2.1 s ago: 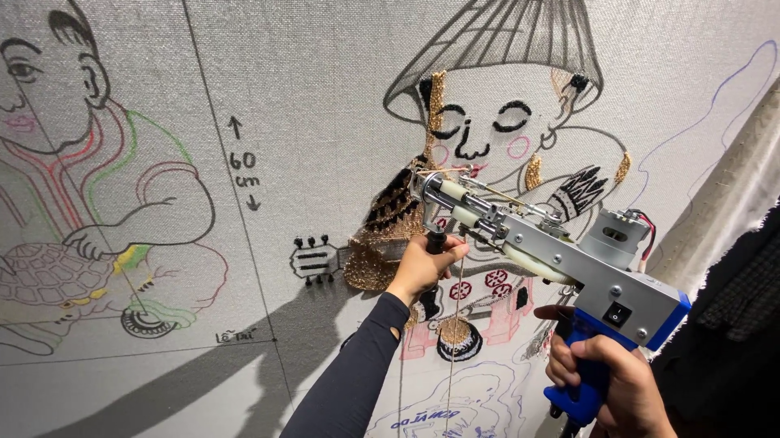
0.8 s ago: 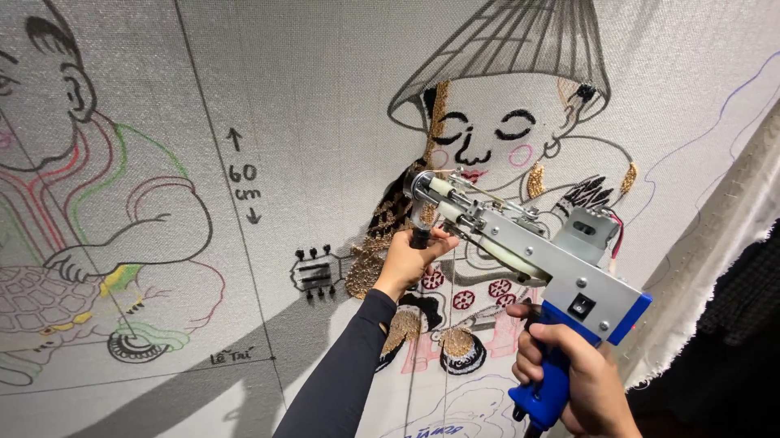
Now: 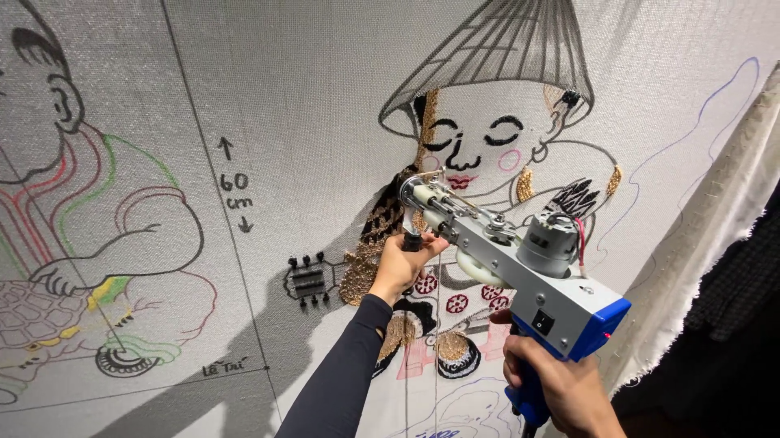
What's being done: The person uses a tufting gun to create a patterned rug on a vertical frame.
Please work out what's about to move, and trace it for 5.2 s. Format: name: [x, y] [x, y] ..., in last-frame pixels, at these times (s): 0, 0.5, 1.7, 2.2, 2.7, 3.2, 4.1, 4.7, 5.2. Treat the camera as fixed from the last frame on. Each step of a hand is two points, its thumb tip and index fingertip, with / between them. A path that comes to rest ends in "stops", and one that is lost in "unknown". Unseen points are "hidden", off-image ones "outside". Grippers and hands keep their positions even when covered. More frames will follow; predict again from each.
silver and blue tufting gun: [526, 280] [526, 279] [535, 286] [544, 288] [596, 290] [581, 288] [587, 293] [559, 286] [544, 283]
left hand: [443, 244]/[436, 244] [443, 245]/[437, 246] [444, 243]/[440, 243] [445, 244]/[442, 239] [464, 258]/[471, 259] [461, 263]/[463, 263] [467, 269]/[462, 266] [450, 255]/[448, 254] [448, 247]/[443, 254]
right hand: [512, 338]/[501, 323] [509, 341]/[503, 331] [513, 349]/[510, 332] [519, 352]/[511, 333] [591, 371]/[561, 333] [579, 370]/[548, 332] [588, 375]/[558, 338] [551, 350]/[537, 333] [528, 344]/[521, 340]

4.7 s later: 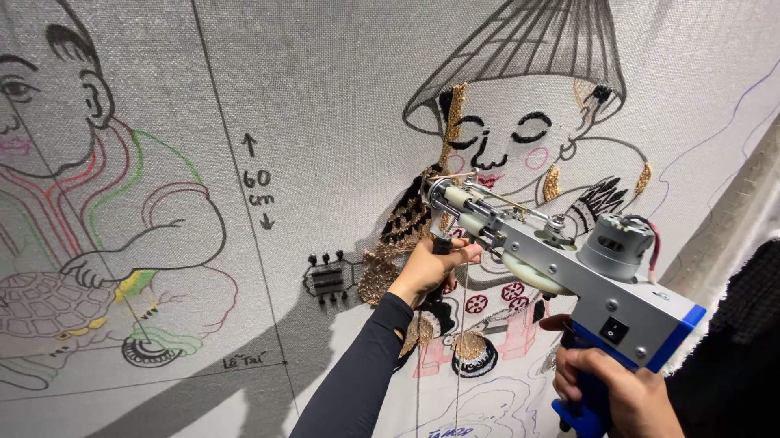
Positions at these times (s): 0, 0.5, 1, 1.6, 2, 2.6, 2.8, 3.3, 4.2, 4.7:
silver and blue tufting gun: [585, 286] [569, 282] [557, 283] [566, 278] [628, 290] [628, 288] [628, 293] [621, 296] [608, 299] [603, 303]
left hand: [471, 251]/[468, 250] [468, 243]/[462, 249] [465, 241]/[465, 245] [467, 238]/[465, 237] [487, 255]/[496, 255] [420, 186]/[405, 167] [419, 190]/[407, 180] [410, 178]/[405, 178] [412, 184]/[399, 181] [404, 182]/[397, 185]
right hand: [576, 351]/[559, 333] [552, 344]/[543, 339] [546, 350]/[540, 328] [552, 343]/[536, 321] [622, 374]/[584, 333] [628, 360]/[580, 323] [630, 361]/[579, 331] [621, 362]/[573, 329] [613, 375]/[565, 338] [610, 377]/[560, 342]

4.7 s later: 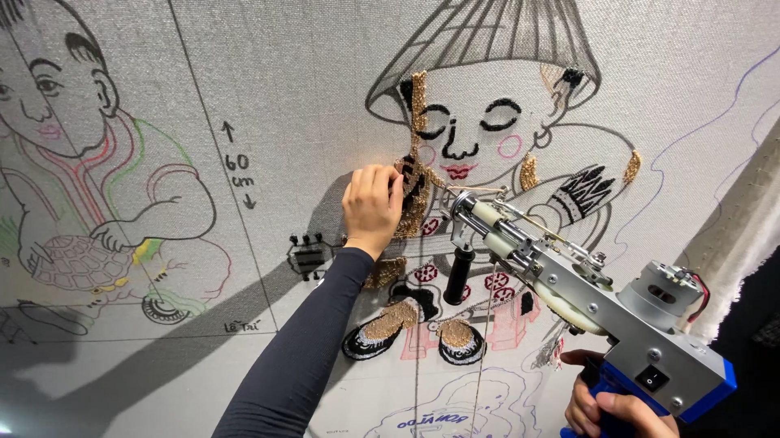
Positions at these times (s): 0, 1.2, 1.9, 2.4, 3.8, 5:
silver and blue tufting gun: [617, 320] [613, 324] [617, 324] [613, 328] [579, 284] [528, 281]
left hand: [401, 178]/[394, 181] [401, 216]/[393, 215] [397, 149]/[392, 146] [398, 155]/[393, 150] [460, 248]/[462, 256] [452, 234]/[451, 242]
right hand: [611, 401]/[565, 356] [609, 410]/[568, 364] [612, 411]/[567, 364] [610, 401]/[562, 367] [566, 367]/[535, 333] [521, 355]/[537, 347]

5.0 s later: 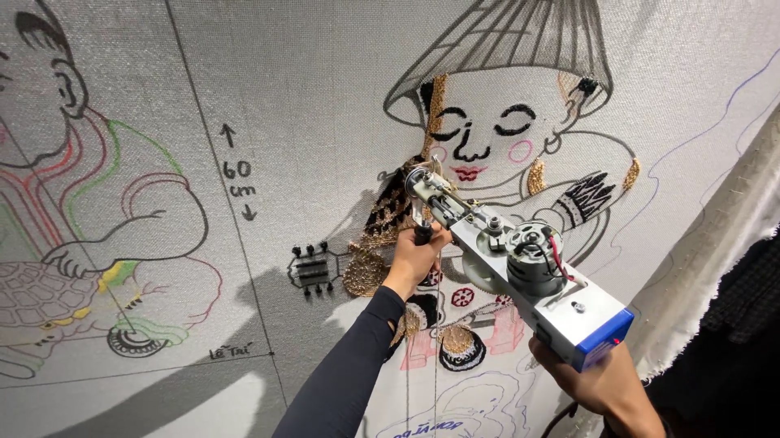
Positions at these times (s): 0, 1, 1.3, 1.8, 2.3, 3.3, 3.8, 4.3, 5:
silver and blue tufting gun: [529, 275] [524, 279] [529, 278] [533, 279] [563, 288] [621, 293] [628, 297] [618, 300] [611, 305]
left hand: [448, 233]/[446, 240] [452, 238]/[449, 232] [451, 236]/[448, 235] [447, 233]/[450, 226] [459, 244]/[461, 234] [481, 263]/[479, 259] [408, 181]/[396, 179] [398, 197]/[394, 200] [400, 207]/[397, 208]
right hand: [533, 347]/[544, 337] [541, 352]/[553, 320] [542, 355]/[554, 331] [539, 356]/[551, 335] [555, 352]/[559, 337] [634, 385]/[588, 332] [631, 390]/[589, 333] [632, 362]/[580, 329] [615, 396]/[575, 340]

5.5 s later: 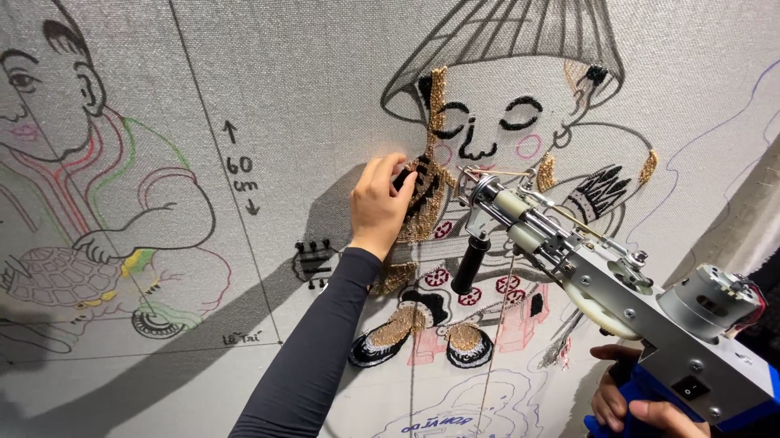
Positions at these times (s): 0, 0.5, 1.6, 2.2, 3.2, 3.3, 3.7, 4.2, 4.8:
silver and blue tufting gun: [641, 311] [630, 312] [622, 323] [617, 321] [610, 317] [608, 316] [605, 312] [609, 312] [603, 304]
left hand: [412, 175]/[400, 161] [409, 172]/[408, 161] [393, 168]/[391, 167] [409, 172]/[404, 172] [403, 175]/[398, 172] [390, 173]/[385, 177] [410, 176]/[402, 168] [386, 166]/[382, 168] [397, 168]/[391, 171]
right hand: [646, 407]/[602, 347] [668, 364]/[586, 345] [629, 406]/[581, 354] [623, 410]/[582, 357] [617, 412]/[574, 357] [616, 411]/[576, 355] [608, 403]/[573, 354] [613, 403]/[575, 352] [602, 392]/[561, 344]

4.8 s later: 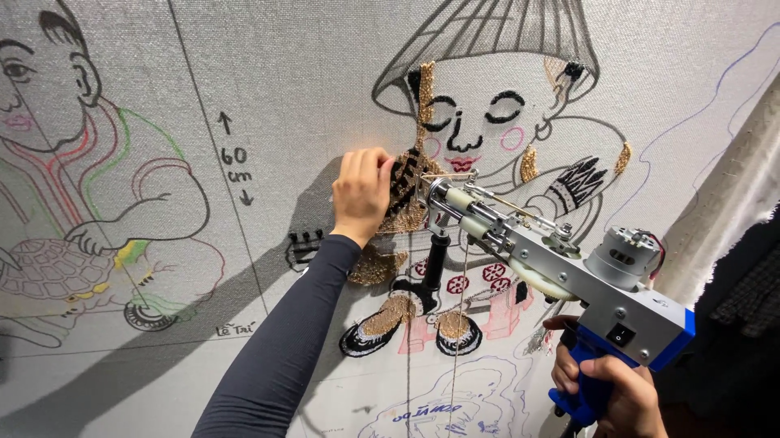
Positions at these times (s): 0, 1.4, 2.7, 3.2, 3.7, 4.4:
silver and blue tufting gun: [592, 287] [568, 257] [520, 247] [515, 249] [518, 250] [555, 254]
left hand: [394, 162]/[387, 166] [455, 237]/[453, 239] [452, 228]/[440, 222] [451, 229]/[441, 219] [450, 227]/[440, 217] [448, 232]/[448, 227]
right hand: [594, 369]/[554, 328] [568, 332]/[534, 297] [547, 317]/[545, 288] [545, 321]/[546, 294] [544, 317]/[545, 291] [571, 321]/[577, 296]

